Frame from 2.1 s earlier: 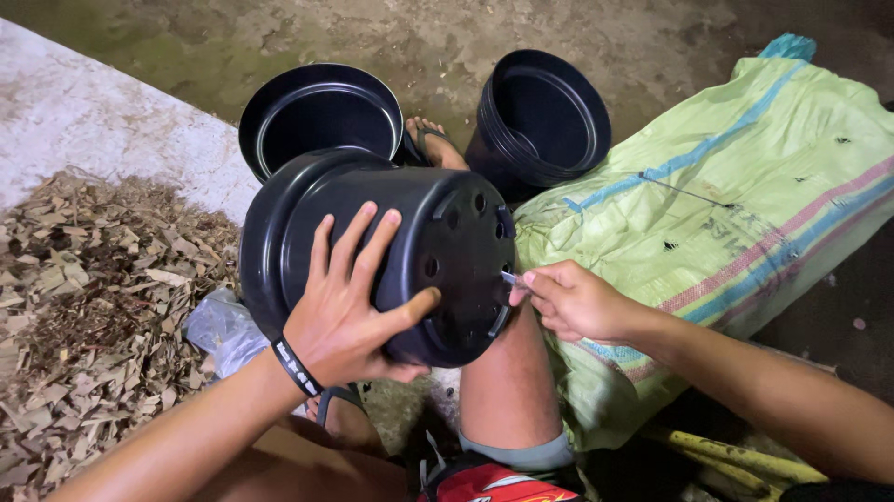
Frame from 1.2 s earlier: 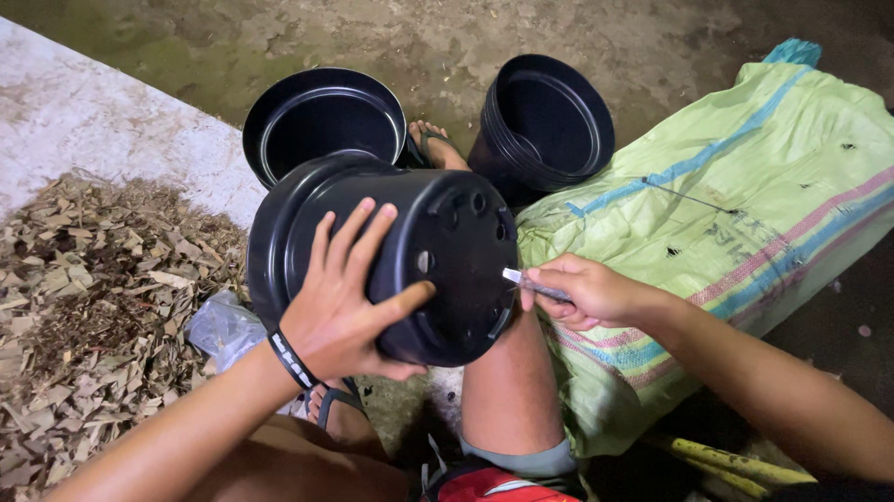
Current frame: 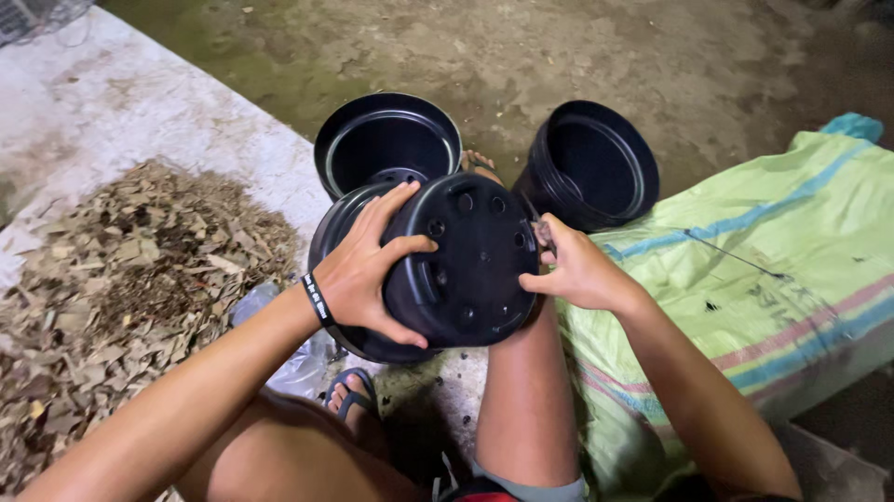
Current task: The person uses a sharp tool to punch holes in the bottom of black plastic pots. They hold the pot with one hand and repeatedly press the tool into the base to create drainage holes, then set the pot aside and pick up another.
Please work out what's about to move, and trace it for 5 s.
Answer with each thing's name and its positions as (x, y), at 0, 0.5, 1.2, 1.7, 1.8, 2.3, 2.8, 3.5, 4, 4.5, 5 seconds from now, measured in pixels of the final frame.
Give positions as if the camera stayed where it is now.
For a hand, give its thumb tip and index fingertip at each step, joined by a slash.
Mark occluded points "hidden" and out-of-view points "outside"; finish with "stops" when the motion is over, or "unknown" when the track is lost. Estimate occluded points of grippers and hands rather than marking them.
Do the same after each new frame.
black plastic pot: (433, 268) (417, 289) (426, 298) (448, 300) (445, 298) (430, 283) (434, 295) stops
small metal blade tool: (539, 227) (530, 232) (496, 226) (510, 228) (509, 225) (540, 206) (559, 296) (536, 293) (550, 311) (548, 314) (543, 312)
left hand: (423, 342)/(436, 241) (281, 368)/(240, 296) (349, 322)/(338, 267) (382, 357)/(412, 260) (369, 358)/(411, 257) (376, 364)/(396, 250) (402, 376)/(411, 265) (422, 381)/(427, 271) (432, 398)/(443, 305) (440, 394)/(446, 304) (441, 395)/(447, 303)
right hand: (520, 277)/(528, 243) (506, 271)/(513, 239) (493, 280)/(491, 230) (505, 284)/(498, 225) (503, 279)/(500, 232) (523, 250)/(529, 223) (585, 315)/(586, 293) (582, 324)/(550, 281) (556, 308)/(555, 325) (557, 325)/(568, 320) (578, 329)/(577, 314)

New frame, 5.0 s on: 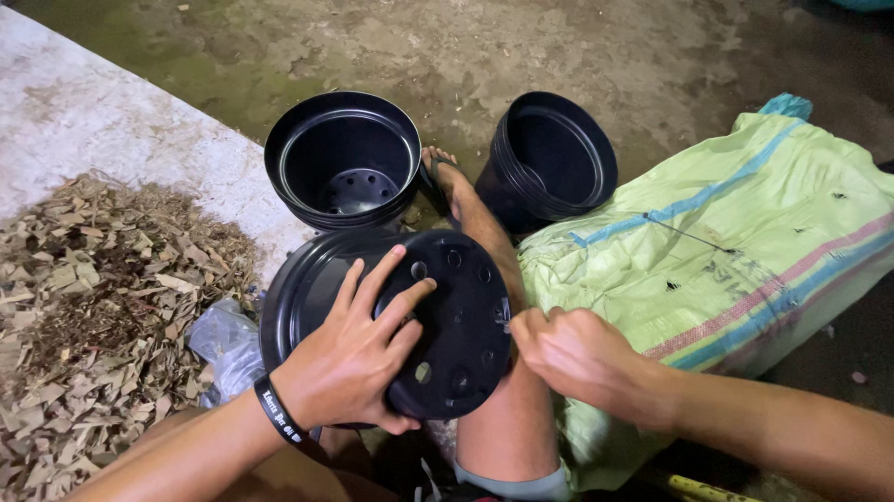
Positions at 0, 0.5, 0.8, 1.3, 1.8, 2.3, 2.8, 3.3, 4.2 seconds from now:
small metal blade tool: (508, 323) (511, 314) (510, 324) (512, 310) (500, 310) (508, 308) (512, 304) (514, 324) (509, 318)
right hand: (544, 339)/(542, 323) (514, 315)/(524, 330) (529, 335)/(533, 326) (501, 301)/(504, 327) (543, 328)/(499, 296) (519, 312)/(535, 322) (527, 317)/(534, 305) (515, 326)/(535, 342) (520, 324)/(529, 333)

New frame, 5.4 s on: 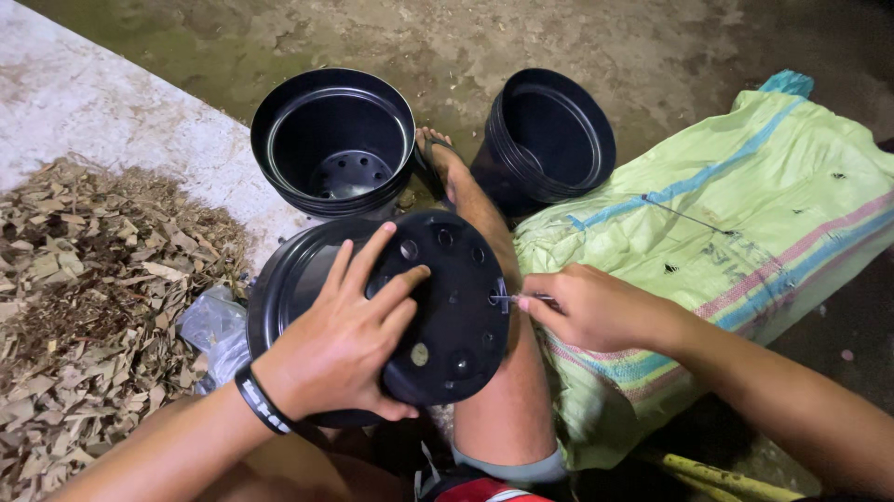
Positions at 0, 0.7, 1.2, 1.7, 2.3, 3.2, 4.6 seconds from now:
small metal blade tool: (520, 298) (514, 321) (501, 325) (512, 327) (511, 344) (513, 334) (507, 337)
left hand: (403, 417)/(403, 303) (402, 396)/(384, 274) (424, 409)/(411, 290) (422, 413)/(413, 297) (417, 421)/(429, 307) (421, 409)/(415, 293) (425, 408)/(414, 294)
right hand: (530, 308)/(537, 308) (549, 342)/(522, 302) (544, 343)/(537, 322) (525, 329)/(536, 331) (513, 334)/(537, 356) (521, 336)/(522, 349) (530, 348)/(526, 323)

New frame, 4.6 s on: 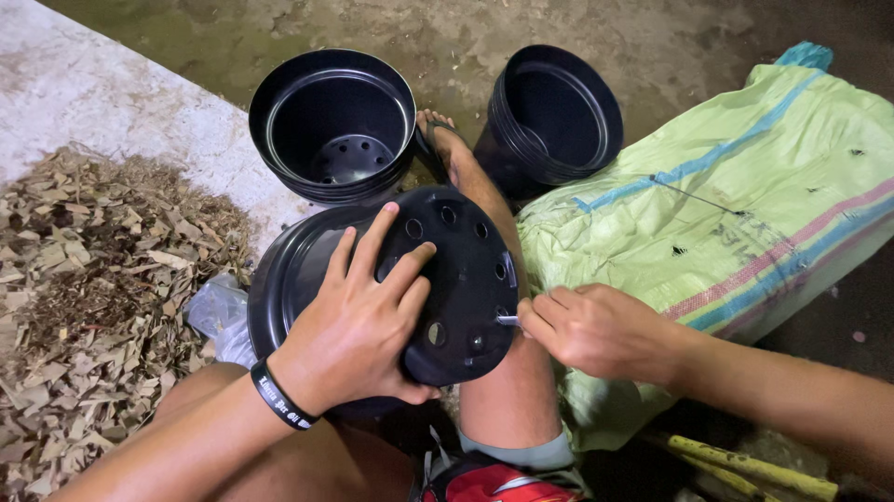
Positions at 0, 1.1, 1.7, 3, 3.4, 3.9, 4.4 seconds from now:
black plastic pot: (387, 296) (391, 294) (387, 296) (367, 245) (390, 285) (381, 301) (374, 301)
small metal blade tool: (511, 321) (523, 309) (526, 339) (504, 228) (521, 240) (508, 227) (501, 297)
left hand: (429, 394)/(415, 279) (432, 391)/(418, 276) (422, 406)/(431, 291) (406, 353)/(357, 255) (371, 339)/(362, 233) (363, 285)/(360, 249) (366, 284)/(357, 250)
right hand: (535, 331)/(531, 306) (544, 325)/(550, 312) (525, 329)/(534, 356) (471, 261)/(473, 234) (489, 266)/(512, 254) (487, 244)/(491, 243) (528, 307)/(522, 286)

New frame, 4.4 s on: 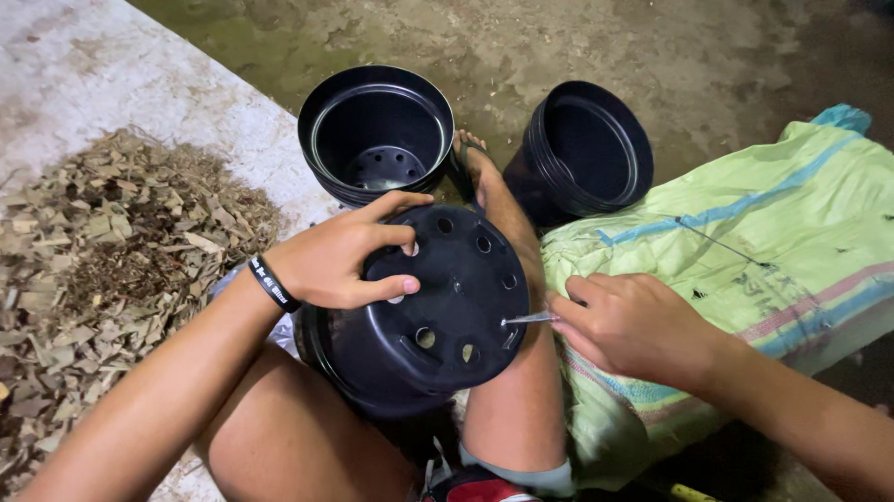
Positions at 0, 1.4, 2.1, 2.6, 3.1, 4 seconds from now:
small metal blade tool: (536, 318) (525, 329) (522, 324) (523, 329) (524, 326) (532, 342)
left hand: (412, 289)/(405, 256) (439, 314)/(430, 275) (444, 304)/(434, 267) (444, 302)/(437, 267) (448, 310)/(439, 271) (462, 331)/(449, 292)
right hand: (562, 331)/(558, 310) (570, 355)/(541, 320) (562, 353)/(531, 309) (558, 353)/(551, 320) (570, 348)/(557, 310) (562, 365)/(566, 352)

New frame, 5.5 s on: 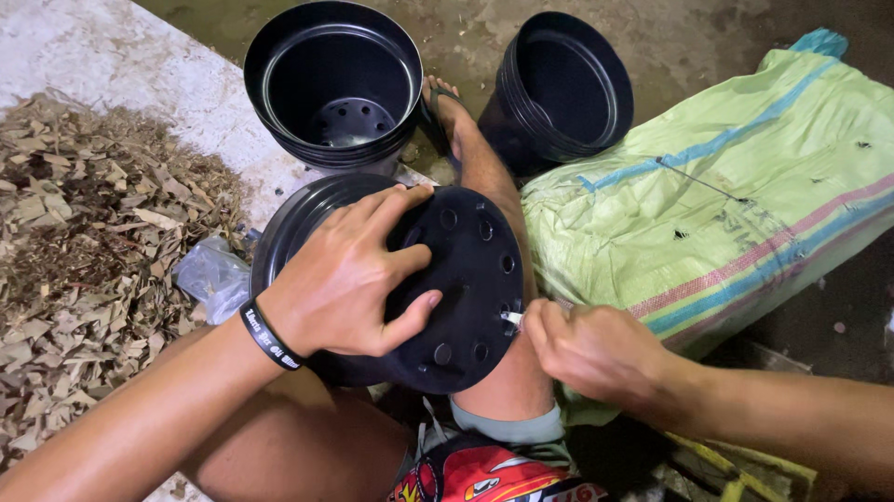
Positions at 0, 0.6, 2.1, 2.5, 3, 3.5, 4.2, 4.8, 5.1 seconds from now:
small metal blade tool: (515, 318) (520, 317) (512, 321) (509, 314) (511, 317) (552, 335) (516, 310) (521, 323) (517, 308)
left hand: (429, 302)/(417, 262) (427, 297)/(416, 258) (427, 301)/(414, 264) (431, 305)/(416, 267) (425, 303)/(413, 265) (435, 309)/(419, 270) (444, 321)/(426, 281) (441, 316)/(423, 277) (437, 309)/(421, 271)
right hand: (559, 334)/(554, 306) (541, 330)/(540, 316) (554, 338)/(531, 304) (520, 330)/(543, 313) (527, 337)/(540, 312) (574, 358)/(576, 352) (522, 310)/(548, 323) (528, 336)/(544, 337) (524, 317)/(541, 321)

